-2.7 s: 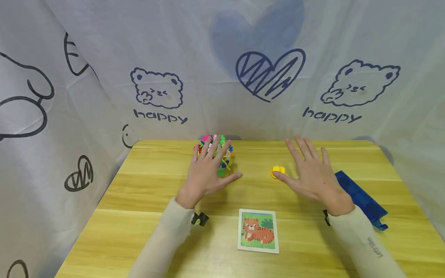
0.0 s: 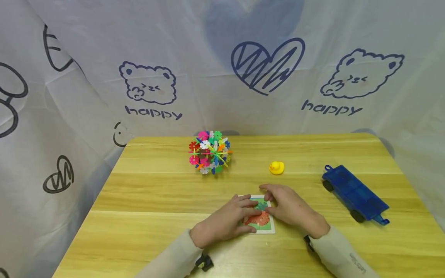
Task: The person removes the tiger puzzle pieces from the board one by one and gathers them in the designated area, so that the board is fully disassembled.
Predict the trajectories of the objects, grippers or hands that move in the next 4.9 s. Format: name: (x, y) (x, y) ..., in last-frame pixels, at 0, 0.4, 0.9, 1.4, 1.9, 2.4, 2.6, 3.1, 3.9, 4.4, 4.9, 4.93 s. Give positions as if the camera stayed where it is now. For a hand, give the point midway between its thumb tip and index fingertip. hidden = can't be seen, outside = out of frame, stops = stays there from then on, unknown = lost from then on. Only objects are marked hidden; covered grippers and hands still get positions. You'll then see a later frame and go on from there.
green leaf corner puzzle piece: (264, 203) (264, 203) (264, 203) (264, 203) (264, 203) (264, 203) (264, 203) (264, 203) (261, 200) (273, 197) (284, 197) (284, 197)
right hand: (259, 195) (258, 195) (256, 198) (258, 196) (256, 199) (258, 196) (258, 196) (257, 199) (258, 197) (271, 194) (282, 193) (282, 194)

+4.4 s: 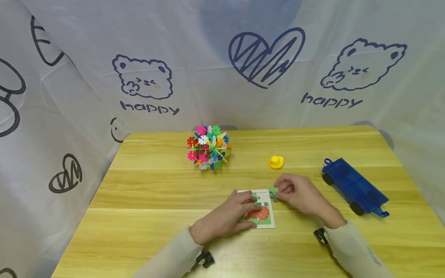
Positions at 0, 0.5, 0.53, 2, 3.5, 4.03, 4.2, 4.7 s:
green leaf corner puzzle piece: (273, 193) (284, 193) (284, 193) (279, 193) stops
orange and teal edge puzzle piece: (264, 209) (264, 209) (264, 209) (264, 209) (264, 209) (263, 210) (263, 209) (281, 194)
right hand: (271, 189) (282, 189) (282, 189) (269, 196) (261, 208) (262, 204) (262, 203) (278, 188)

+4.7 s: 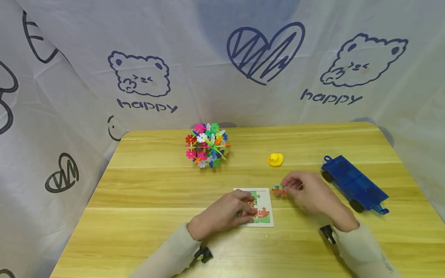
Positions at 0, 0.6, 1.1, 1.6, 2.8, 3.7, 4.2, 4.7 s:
orange and teal edge puzzle piece: (280, 192) (294, 189) stops
right hand: (277, 186) (291, 183) (291, 183) (291, 184) (277, 192) (260, 209) (260, 211) (260, 207)

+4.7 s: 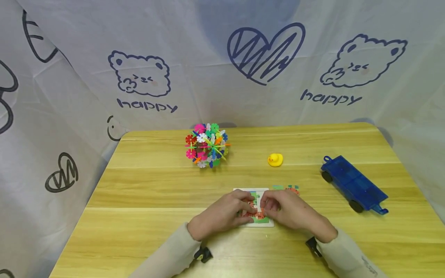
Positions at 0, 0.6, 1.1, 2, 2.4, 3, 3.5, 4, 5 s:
tiger tail corner puzzle piece: (264, 216) (270, 204) (281, 191) (304, 187) (308, 190) stops
right hand: (260, 207) (266, 197) (277, 187) (297, 181) (301, 183) (300, 189) (301, 190) (300, 190) (254, 198)

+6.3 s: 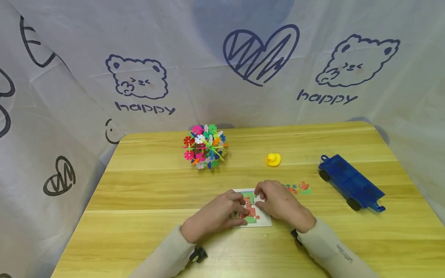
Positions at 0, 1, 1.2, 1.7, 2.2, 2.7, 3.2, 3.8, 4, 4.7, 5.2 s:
wide green puzzle section with tiger ears: (248, 195) (248, 195) (249, 195) (261, 194) (276, 202) (280, 207) (281, 206) hidden hidden hidden hidden
right hand: (252, 197) (253, 194) (254, 192) (264, 192) (278, 200) (283, 204) (280, 202) (257, 198) (253, 200) (247, 202) (249, 202)

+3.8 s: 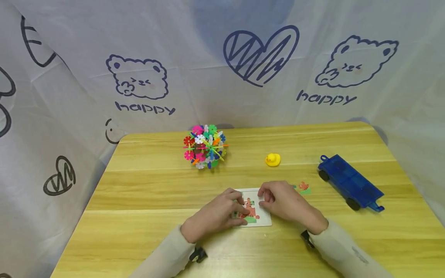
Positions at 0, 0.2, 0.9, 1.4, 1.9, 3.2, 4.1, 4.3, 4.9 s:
orange tiger body puzzle piece: (250, 207) (250, 207) (250, 207) (250, 207) (250, 206) (270, 199) (295, 201) (297, 202) (299, 205)
right hand: (257, 198) (253, 200) (247, 202) (249, 202) (248, 201) (266, 192) (289, 193) (292, 195) (294, 198)

